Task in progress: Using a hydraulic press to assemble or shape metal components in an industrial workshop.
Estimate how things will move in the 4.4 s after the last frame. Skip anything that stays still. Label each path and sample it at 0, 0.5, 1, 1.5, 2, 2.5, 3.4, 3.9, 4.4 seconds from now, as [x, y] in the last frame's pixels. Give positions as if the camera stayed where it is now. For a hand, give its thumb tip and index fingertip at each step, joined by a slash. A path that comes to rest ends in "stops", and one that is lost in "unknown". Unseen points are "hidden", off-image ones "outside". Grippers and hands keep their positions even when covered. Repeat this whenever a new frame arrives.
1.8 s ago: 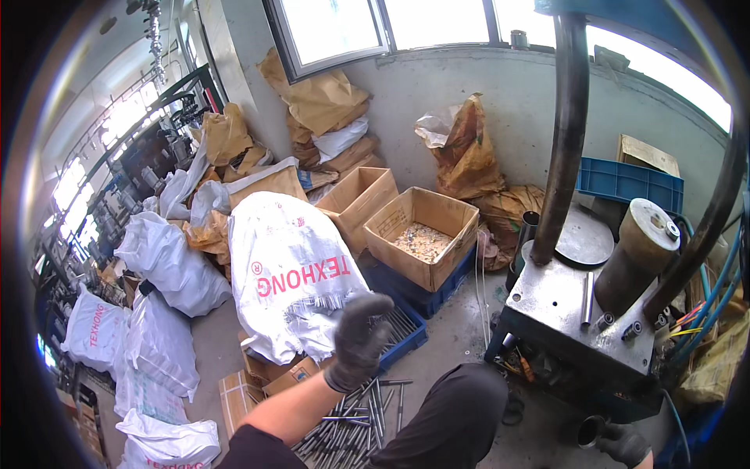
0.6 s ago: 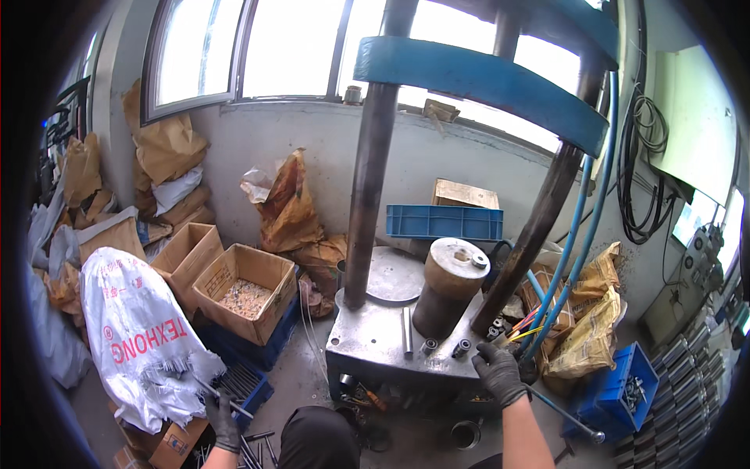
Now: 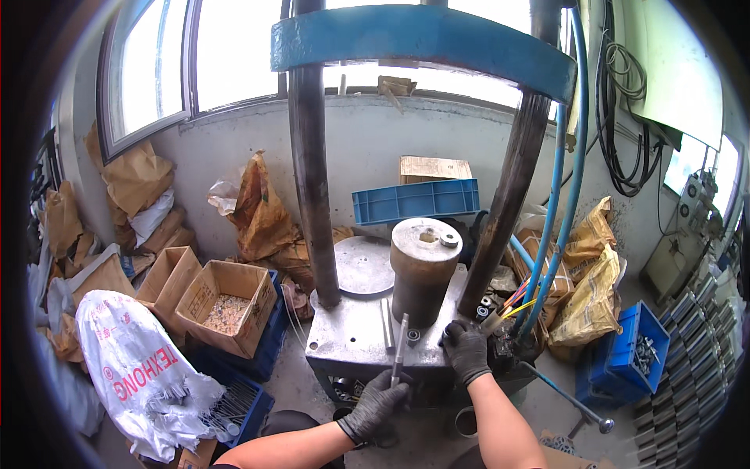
steel shaft: [400, 349] [431, 362] [436, 366] [524, 422] outside outside outside [519, 462] [525, 395]
spoked metal wheel: hidden hidden hidden outside outside outside hidden hidden [519, 419]
left hand: [407, 383]/[408, 379] [416, 383]/[420, 378] [421, 390]/[413, 376] [426, 408]/[430, 390] [414, 426]/[424, 413] [407, 430]/[418, 417] [411, 444]/[413, 432] [416, 446]/[423, 430] [445, 422]/[448, 401]
right hand: [446, 341]/[447, 333] [462, 333]/[456, 325] [439, 360]/[430, 350] [525, 415]/[519, 412] outside outside outside [519, 459]/[520, 458] [502, 417]/[506, 408]

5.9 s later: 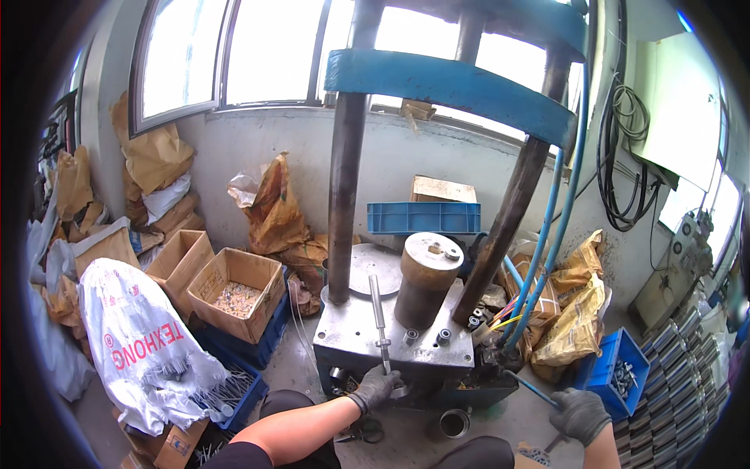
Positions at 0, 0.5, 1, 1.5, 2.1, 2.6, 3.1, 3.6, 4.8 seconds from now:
steel shaft: [386, 358] [385, 289] [427, 215] [434, 224] [437, 222] [437, 221] [438, 220] [439, 222] [438, 229]
steel sleeve tube: [376, 301] [380, 232] [434, 166] [446, 180] [447, 177] [449, 176] [450, 176] [449, 178] [450, 184]
spoked metal wheel: [393, 388] [389, 306] [425, 243] [434, 247] stops
blue press lever with ball knob: [541, 395] [533, 389] [531, 388] [529, 406] stops
left hand: [398, 372]/[398, 377] [402, 297]/[400, 287] [437, 231]/[432, 227] [447, 235]/[442, 223] [437, 234]/[435, 196] [438, 233]/[436, 200] [441, 230]/[438, 208] [440, 228]/[439, 209] [440, 217]/[442, 210]
right hand: [554, 413]/[557, 402] [535, 411]/[545, 406] [533, 409]/[541, 402] [524, 447]/[527, 444] [520, 455]/[523, 456] [523, 451]/[527, 448] [525, 450]/[528, 447] [526, 450]/[528, 448] [527, 457]/[524, 449]

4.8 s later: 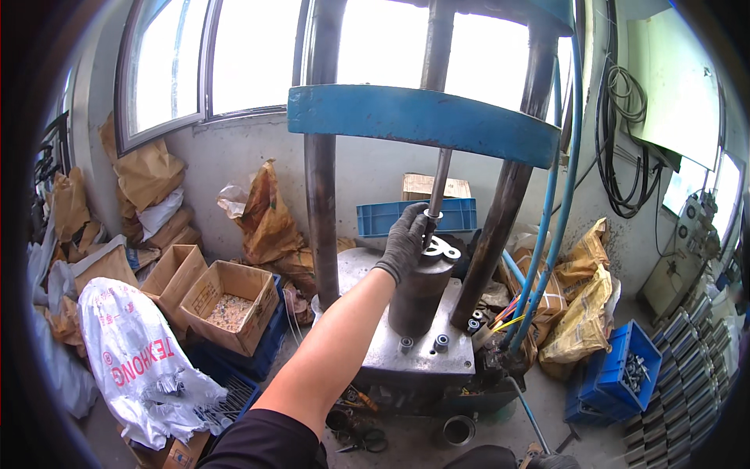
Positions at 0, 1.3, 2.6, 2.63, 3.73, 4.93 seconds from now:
steel sleeve tube: [441, 181] [437, 194] stops
blue press lever with ball knob: [531, 419] [536, 413] [559, 371] [558, 366] [559, 349] [562, 413]
left hand: [430, 216]/[433, 209] [431, 227]/[436, 222] [428, 229]/[433, 223] [428, 229]/[433, 224] [407, 339]/[408, 327] [423, 377]/[429, 362]
right hand: [533, 468]/[529, 460] [539, 453]/[539, 440] [592, 338]/[596, 330] [591, 324]/[596, 317] [583, 289]/[588, 291] [419, 396]/[423, 381]

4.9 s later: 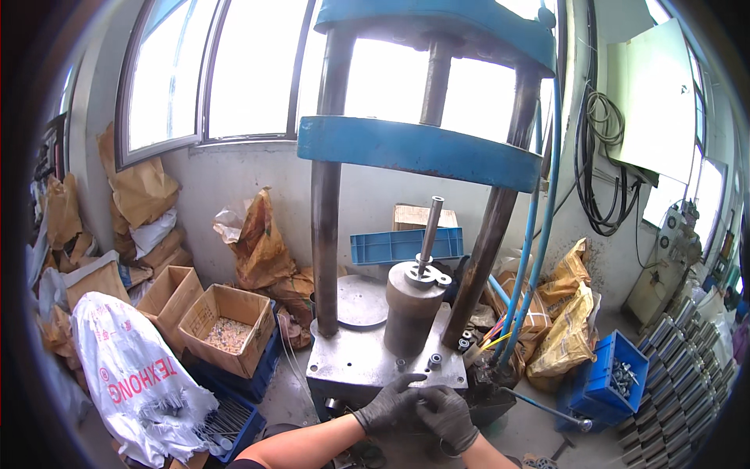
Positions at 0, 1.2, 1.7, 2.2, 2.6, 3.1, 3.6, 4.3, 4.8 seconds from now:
steel shaft: [422, 267] [414, 261] [406, 257] [422, 261] [427, 255] [428, 258] [428, 258] [433, 259] [437, 262]
steel sleeve tube: [430, 229] [421, 226] [362, 245] [375, 226] [405, 205] [402, 205] [405, 198] [449, 190] [450, 190]
spoked metal wheel: [421, 274] [416, 272] [409, 258] [416, 255] [426, 247] [426, 248] [424, 245] [438, 244] [443, 243]
blue press lever with ball knob: [547, 408] [547, 408] [547, 408] [547, 408] [547, 408] [552, 379] [541, 359] [546, 360] [535, 402]
thick steel washer: [444, 279] hidden [429, 273] [432, 275] [435, 280] stops
left hand: [421, 390]/[425, 378] [422, 267]/[417, 252] [413, 248]/[396, 234] [417, 248]/[406, 242] [432, 243]/[424, 234] [432, 242]/[424, 233] [431, 237]/[424, 229] [442, 231]/[442, 225] [445, 232]/[442, 224]
right hand: [419, 409]/[421, 394] [438, 281]/[438, 274] [428, 280]/[433, 271] [429, 281]/[438, 267] [494, 388]/[491, 378] [567, 352]/[571, 351] [560, 302]/[562, 299] [555, 312]/[566, 301] [546, 413]/[546, 404]

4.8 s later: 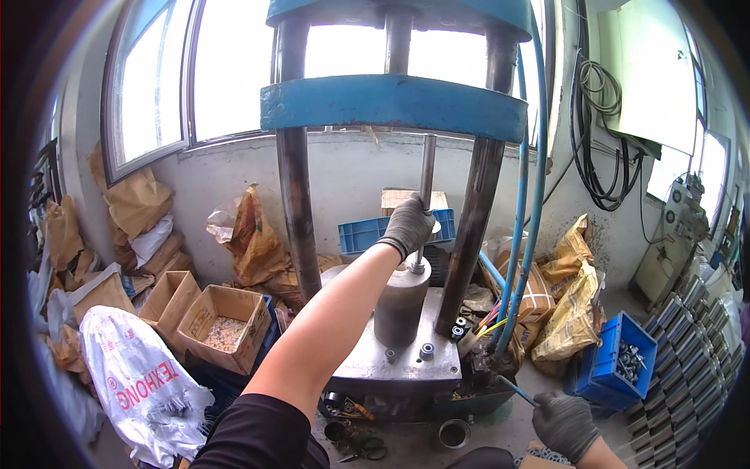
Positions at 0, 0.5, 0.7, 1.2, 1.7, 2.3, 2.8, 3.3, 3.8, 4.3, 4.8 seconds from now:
blue press lever with ball knob: [526, 397] [523, 406] [520, 414] [523, 411] [524, 411] [525, 413] [536, 364] [527, 409] [524, 409] [524, 409] [540, 357]
right hand: [539, 409]/[540, 399] [535, 437]/[531, 433] [523, 459]/[523, 454] [527, 457]/[527, 448] [527, 454]/[526, 449] [531, 452]/[527, 445] [564, 317]/[565, 308] [533, 440]/[531, 435] [529, 447]/[527, 438] [530, 445]/[528, 435] [562, 301]/[564, 297]

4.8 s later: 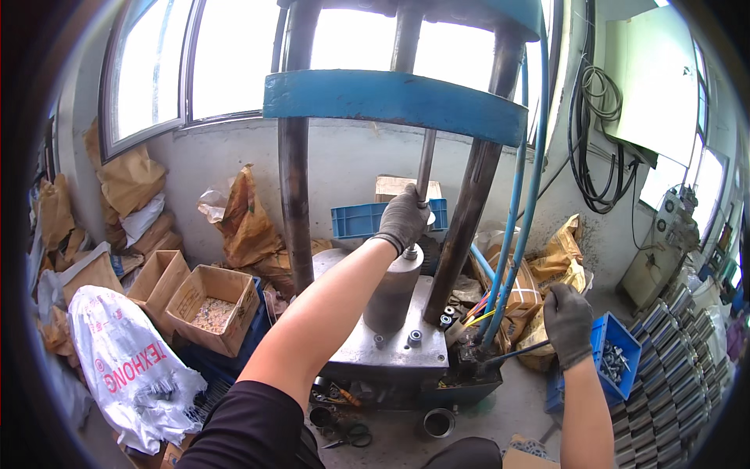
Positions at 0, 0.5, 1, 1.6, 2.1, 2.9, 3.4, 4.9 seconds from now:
steel shaft: [414, 237] [397, 357] [379, 375] [394, 408] outside outside hidden hidden
steel sleeve tube: [425, 164] [336, 308] [355, 336] stops
spoked metal wheel: [420, 218] [395, 352] [375, 364] [387, 433] outside outside hidden hidden
blue press lever with ball knob: [525, 349] [524, 349] [517, 391] stops
left hand: [420, 208]/[413, 202] [397, 339]/[392, 322] [375, 353]/[386, 357] [393, 411]/[399, 401] [384, 397]/[390, 389] [387, 418]/[391, 409] [328, 375]/[334, 367] outside
right hand: [549, 294]/[551, 290] [550, 298]/[551, 291] [489, 421]/[491, 410] [402, 412]/[386, 411] outside outside outside [447, 411]/[450, 404]

